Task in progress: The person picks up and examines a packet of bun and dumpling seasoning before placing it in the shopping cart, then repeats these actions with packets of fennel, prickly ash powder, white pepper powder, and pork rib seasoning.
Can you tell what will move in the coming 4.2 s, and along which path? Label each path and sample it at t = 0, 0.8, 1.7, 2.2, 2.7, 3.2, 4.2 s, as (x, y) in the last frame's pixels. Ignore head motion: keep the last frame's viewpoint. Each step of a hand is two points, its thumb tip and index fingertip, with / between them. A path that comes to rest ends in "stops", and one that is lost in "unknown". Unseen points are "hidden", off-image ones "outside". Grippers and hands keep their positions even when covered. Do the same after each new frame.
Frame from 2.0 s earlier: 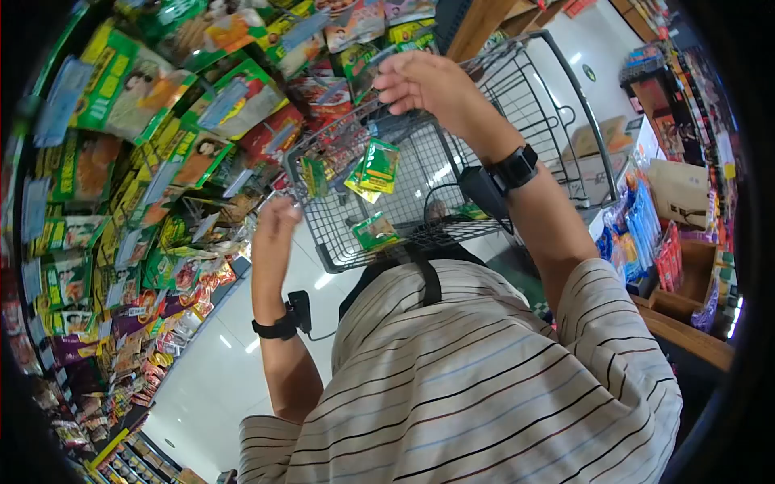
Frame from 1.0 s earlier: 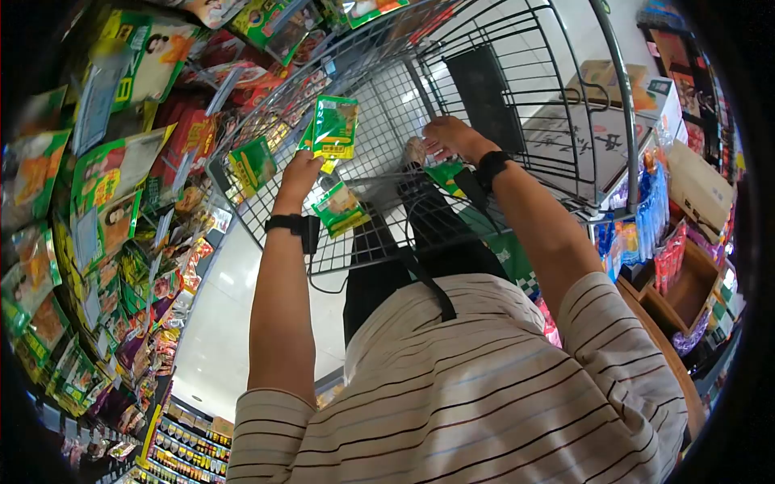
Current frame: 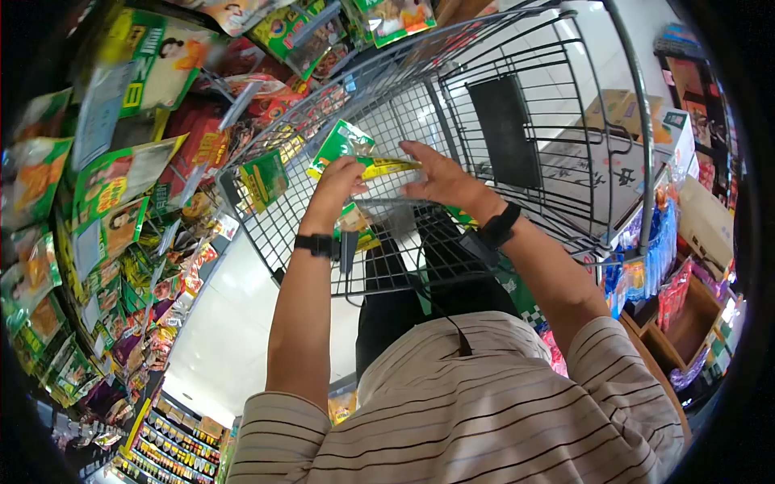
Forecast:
green and yellow prickly ash powder packet: (385, 167) (287, 294) (180, 379) (157, 427) hidden hidden hidden
left hand: (360, 165)/(364, 166) (241, 365)/(249, 328) (202, 444)/(185, 416) outside/(184, 462) outside unknown
right hand: (408, 186)/(404, 146) (309, 375)/(301, 312) (246, 462)/(217, 433) outside unknown

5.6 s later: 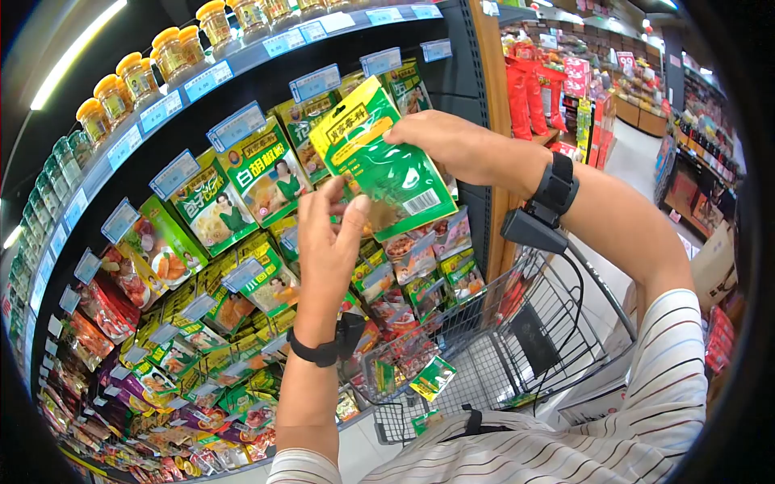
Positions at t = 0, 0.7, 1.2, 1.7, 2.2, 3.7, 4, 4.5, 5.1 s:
green and yellow prickly ash powder packet: (383, 161) (319, 180) (321, 175) (320, 149) (329, 130) hidden hidden hidden hidden
left hand: (361, 202)/(340, 181) (309, 194)/(313, 181) (308, 183)/(311, 177) (311, 161)/(312, 153) (320, 134)/(325, 130) (407, 381)/(407, 380) (426, 377)/(425, 380) (445, 377)/(443, 384) (445, 382)/(445, 388)
right hand: (393, 145)/(393, 161) (347, 92)/(352, 98) (344, 70)/(342, 77) (350, 50)/(341, 57) (343, 52)/(336, 61) (476, 306)/(471, 314) (497, 347)/(498, 353) (513, 401)/(521, 395) (517, 410)/(522, 409)

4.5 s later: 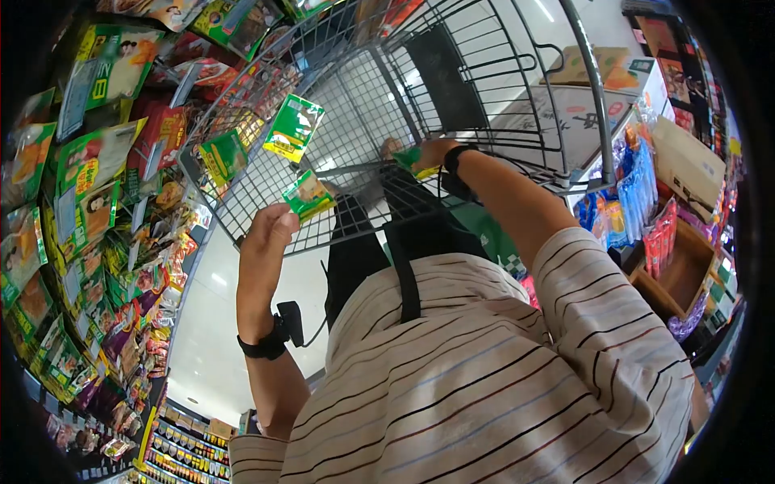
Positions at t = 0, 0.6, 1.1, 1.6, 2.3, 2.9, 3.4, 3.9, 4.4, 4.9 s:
green and yellow fennel packet: (413, 161) (409, 157) (411, 161) (406, 159) (412, 155) (367, 197) outside (97, 394) (106, 425) (101, 465)
left hand: (286, 215)/(289, 210) (291, 210)/(296, 208) (284, 222)/(288, 218) (280, 234)/(284, 228) (283, 235)/(285, 227) (282, 217)/(260, 166) (205, 288)/(205, 260) (99, 303)/(113, 283) (131, 347)/(104, 312) (153, 358)/(135, 284)
right hand: (414, 171)/(425, 158) (420, 176)/(427, 172) (415, 167)/(424, 160) (420, 180)/(425, 169) (426, 153)/(428, 149) (397, 150)/(392, 144) (64, 341)/(130, 309) (98, 256)/(113, 210) (181, 277)/(169, 242) (187, 410)/(153, 341)

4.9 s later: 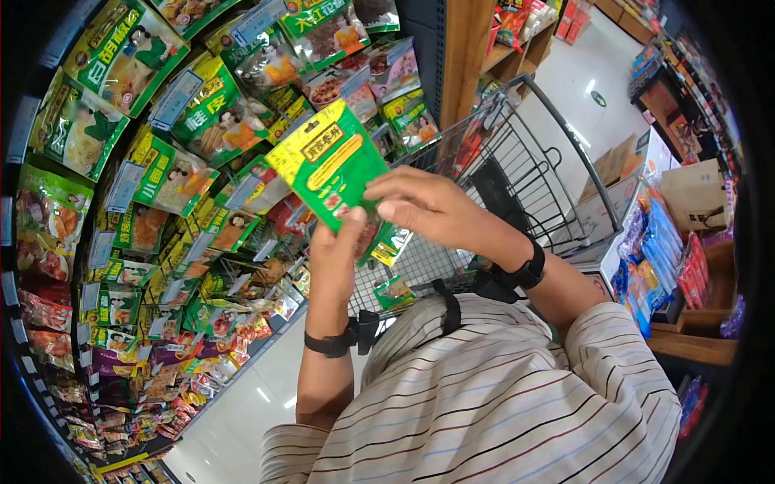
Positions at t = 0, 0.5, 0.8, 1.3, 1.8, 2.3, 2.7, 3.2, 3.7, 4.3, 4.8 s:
green and yellow fennel packet: (333, 175) (334, 168) (320, 139) (302, 131) (265, 119) (251, 32) (225, 28) (194, 36) (213, 72) (225, 70) (295, 86)
left hand: (357, 211)/(355, 192) (329, 202)/(328, 180) (313, 186)/(309, 166) (296, 181)/(293, 160) (263, 171)/(258, 158) (278, 114)/(230, 77) (150, 62)/(165, 56) (140, 47)/(150, 37) (158, 84)/(170, 68) (172, 83)/(182, 68) (254, 112)/(260, 98)
right hand: (386, 207)/(374, 193) (378, 170)/(361, 162) (364, 144)/(346, 133) (350, 134)/(333, 124) (328, 123)/(321, 114) (242, 40)/(244, 57) outside/(210, 9) outside (223, 13)/(212, 21) (237, 7)/(219, 19) (308, 27)/(293, 33)

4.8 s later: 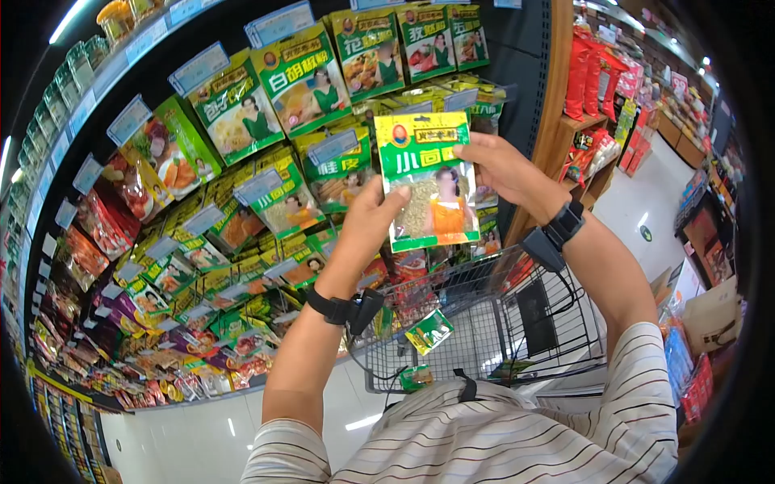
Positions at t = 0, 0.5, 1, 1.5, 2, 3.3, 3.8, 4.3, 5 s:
green and yellow fennel packet: (427, 180) (395, 234) (316, 260) (275, 274) (282, 238) (279, 203) stops
left hand: (406, 189)/(407, 180) (374, 247)/(377, 240) (299, 278)/(302, 267) (259, 290)/(263, 280) (264, 254)/(269, 248) (255, 228)/(244, 221) (383, 326)/(384, 327) (421, 329)/(418, 332) (425, 338)/(422, 342)
right hand: (456, 146)/(441, 143) (423, 196)/(413, 198) (336, 216)/(332, 218) (269, 189)/(274, 178) (260, 159)/(260, 157) (322, 201)/(317, 201) (469, 257)/(463, 262) (508, 345)/(511, 347) (505, 369)/(507, 368)

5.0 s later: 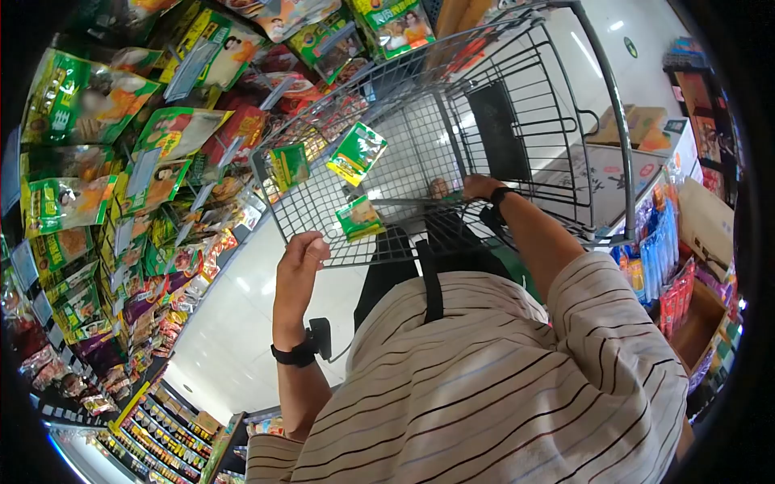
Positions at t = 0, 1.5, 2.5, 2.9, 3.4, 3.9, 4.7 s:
green and yellow fennel packet: (458, 197) (132, 282) (127, 298) (120, 312) (129, 304) (128, 318) (113, 311)
left hand: (318, 242)/(321, 238) (149, 304)/(149, 265) (145, 312)/(148, 288) (160, 329)/(142, 298) (148, 320)/(140, 292) (149, 327)/(142, 298) (148, 332)/(139, 317)
right hand: (463, 196)/(466, 190) (90, 288)/(84, 239) (137, 283)/(146, 273) (146, 313)/(150, 301) (131, 309)/(126, 284) (143, 307)/(147, 297) (135, 303)/(136, 292)

